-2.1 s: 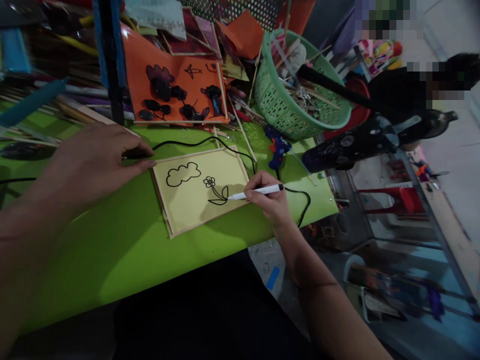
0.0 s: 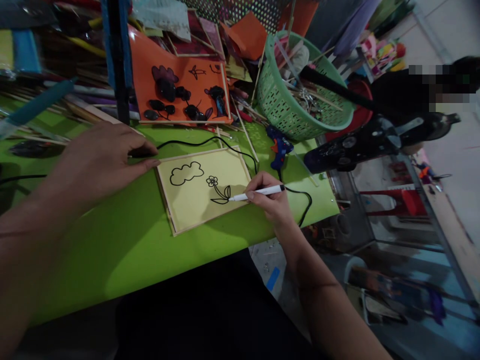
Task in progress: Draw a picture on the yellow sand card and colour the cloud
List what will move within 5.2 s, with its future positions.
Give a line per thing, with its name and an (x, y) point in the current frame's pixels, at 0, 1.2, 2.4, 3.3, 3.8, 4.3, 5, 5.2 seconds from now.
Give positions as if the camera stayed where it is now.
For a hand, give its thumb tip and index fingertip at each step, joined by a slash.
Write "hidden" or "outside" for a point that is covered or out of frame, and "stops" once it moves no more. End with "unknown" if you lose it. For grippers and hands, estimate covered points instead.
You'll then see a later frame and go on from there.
white marker with black end: (257, 193) (244, 196) (264, 182) (256, 180) (256, 181) (261, 178) stops
left hand: (157, 158)/(153, 154) (157, 157)/(152, 154) (163, 162)/(153, 160) (158, 159)/(156, 165) (159, 161)/(154, 163) (161, 162)/(154, 162) (159, 164)/(150, 166) (157, 164)/(149, 168)
right hand: (245, 193)/(250, 195) (233, 197)/(237, 198) (258, 180)/(259, 179) (251, 178)/(246, 176) (251, 178)/(246, 176) (259, 175)/(254, 173) stops

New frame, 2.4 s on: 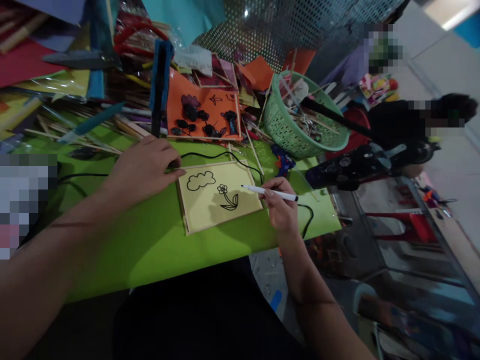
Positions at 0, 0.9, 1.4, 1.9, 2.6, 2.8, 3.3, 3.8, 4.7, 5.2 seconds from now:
white marker with black end: (269, 192) (262, 190) (262, 191) (267, 188) (268, 188) (266, 190) (259, 197) (260, 196) (260, 191) (260, 186)
yellow card with wooden frame: (219, 196) (219, 196) (219, 196) (219, 196) (219, 196) (214, 201) (203, 208) (200, 211) stops
left hand: (183, 170)/(174, 168) (180, 167)/(176, 172) (180, 169)/(175, 170) (181, 170)/(175, 169) (180, 171)/(172, 172) (178, 171)/(171, 174) (179, 174)/(167, 177) stops
right hand: (264, 189)/(265, 189) (258, 188)/(254, 186) (258, 188)/(254, 186) (265, 185)/(261, 183) (265, 184)/(259, 184) (265, 186)/(258, 185) (260, 196)/(250, 193) (261, 194)/(251, 190) (255, 190)/(250, 188) (253, 187)/(250, 184)

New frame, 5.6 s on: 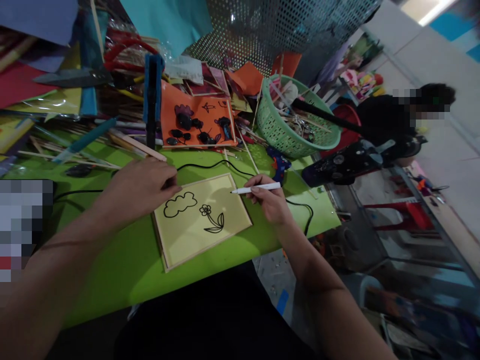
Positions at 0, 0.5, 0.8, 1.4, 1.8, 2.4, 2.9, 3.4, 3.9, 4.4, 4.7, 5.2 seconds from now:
white marker with black end: (256, 188) (264, 187) (248, 132) (233, 121) (229, 125) (222, 121) (228, 100) (251, 132) (285, 180) (258, 191) (256, 194) (254, 196)
small blue-black cutout piece: (225, 126) (225, 126) (225, 126) (223, 125) (222, 124) (219, 122) (221, 98) hidden hidden hidden hidden hidden
left hand: (174, 186)/(167, 190) (180, 171)/(180, 171) (207, 156)/(211, 141) (222, 154)/(227, 141) (223, 154)/(226, 141) (221, 156)/(228, 142) (222, 156)/(227, 143) (222, 157)/(226, 139) (198, 156)/(200, 152) (187, 182)/(183, 181) (187, 184)/(181, 184) (186, 183)/(180, 184)
right hand: (249, 188)/(247, 188) (260, 179)/(250, 184) (243, 136)/(236, 135) (229, 128)/(230, 128) (227, 134)/(228, 135) (226, 125)/(218, 121) (222, 107)/(223, 113) unknown

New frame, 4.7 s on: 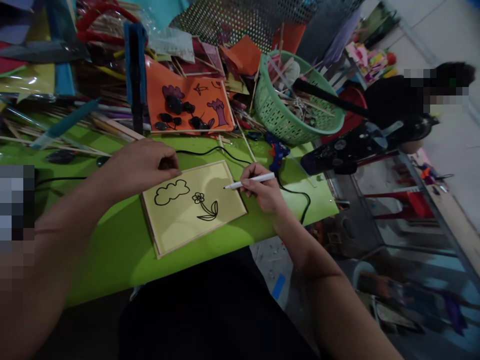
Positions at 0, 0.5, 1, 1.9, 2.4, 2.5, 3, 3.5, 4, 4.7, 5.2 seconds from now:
white marker with black end: (250, 182) (248, 183) (245, 181) (241, 177) (240, 178) (239, 178) (239, 179) (238, 177) stops
right hand: (240, 181)/(245, 180) (235, 184)/(241, 184) (233, 182)/(237, 181) (230, 178)/(236, 178) (230, 179)/(236, 179) (229, 180)/(234, 180) (228, 180)/(232, 181) (228, 178)/(232, 179) stops

